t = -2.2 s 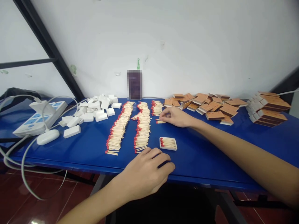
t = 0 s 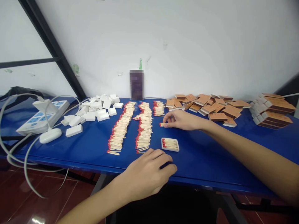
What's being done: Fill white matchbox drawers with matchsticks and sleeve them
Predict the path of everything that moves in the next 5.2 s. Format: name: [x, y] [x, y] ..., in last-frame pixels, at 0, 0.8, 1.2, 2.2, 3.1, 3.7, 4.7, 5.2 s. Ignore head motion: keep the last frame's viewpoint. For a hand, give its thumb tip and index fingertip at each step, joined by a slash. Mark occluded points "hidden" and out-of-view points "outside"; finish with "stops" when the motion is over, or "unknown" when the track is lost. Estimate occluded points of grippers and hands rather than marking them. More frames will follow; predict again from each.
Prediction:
small bunch of red-tipped matchsticks: [164, 125] [168, 127] [168, 126] [168, 127] [168, 129] [170, 142] stops
right hand: [161, 127]/[165, 126] [167, 127]/[168, 129] [167, 127]/[166, 129] [166, 126]/[167, 128] [170, 130]/[167, 132] [167, 145]/[168, 148] [169, 141]/[169, 144] [170, 140]/[169, 146]

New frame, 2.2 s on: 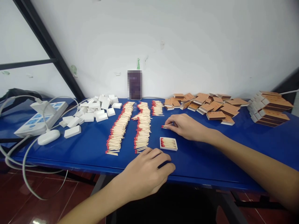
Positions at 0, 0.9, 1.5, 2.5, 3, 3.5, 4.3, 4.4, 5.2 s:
brown matchbox sleeve: hidden hidden hidden hidden hidden hidden [184, 100] [184, 102] [185, 135]
small bunch of red-tipped matchsticks: [166, 126] [167, 128] [168, 141] [167, 142] [167, 142] hidden hidden hidden hidden
left hand: [167, 171]/[173, 169] [167, 171]/[173, 169] [166, 170]/[173, 168] [167, 169]/[172, 166] [170, 172]/[173, 167] [169, 172]/[172, 168] [166, 170]/[171, 166] [166, 170]/[171, 165] [167, 142]/[162, 134]
right hand: [164, 126]/[166, 128] [168, 130]/[165, 131] [166, 145]/[166, 147] [168, 141]/[167, 144] [168, 140]/[168, 145] [167, 136]/[167, 139] [189, 107]/[180, 100] [189, 106]/[182, 104] [187, 140]/[177, 135]

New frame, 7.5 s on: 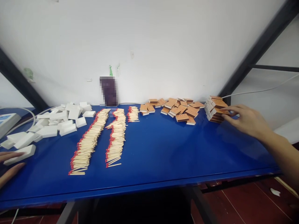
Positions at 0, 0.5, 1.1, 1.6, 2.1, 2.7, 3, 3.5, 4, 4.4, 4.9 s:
white matchbox drawer: hidden hidden [123, 175] [147, 164] stops
brown matchbox sleeve: [144, 108] [144, 108] [144, 109] [157, 125] [156, 125] stops
bunch of red-tipped matchsticks: hidden hidden hidden hidden [131, 120] [132, 120] [131, 121] [133, 125] [136, 126] stops
right hand: [224, 115]/[223, 112] [190, 119]/[186, 118] [141, 109]/[140, 104] [156, 128]/[154, 122] [135, 121]/[130, 119] [132, 122]/[129, 119] [132, 123]/[131, 124] [134, 127]/[132, 128] [143, 125]/[139, 120] [140, 118]/[139, 118] [137, 120]/[136, 122]

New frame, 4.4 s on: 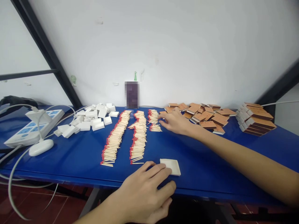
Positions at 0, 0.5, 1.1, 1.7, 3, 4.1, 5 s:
left hand: [171, 198]/[172, 187] [171, 198]/[172, 188] [171, 197]/[172, 187] [172, 197]/[172, 187] [172, 198]/[172, 188] [171, 198]/[173, 187] [169, 192]/[174, 179]
right hand: [161, 120]/[158, 120] [157, 122]/[155, 124] [153, 120]/[151, 122] [155, 121]/[156, 123] [161, 125]/[161, 126] [161, 132]/[160, 132] [161, 133]/[157, 132]

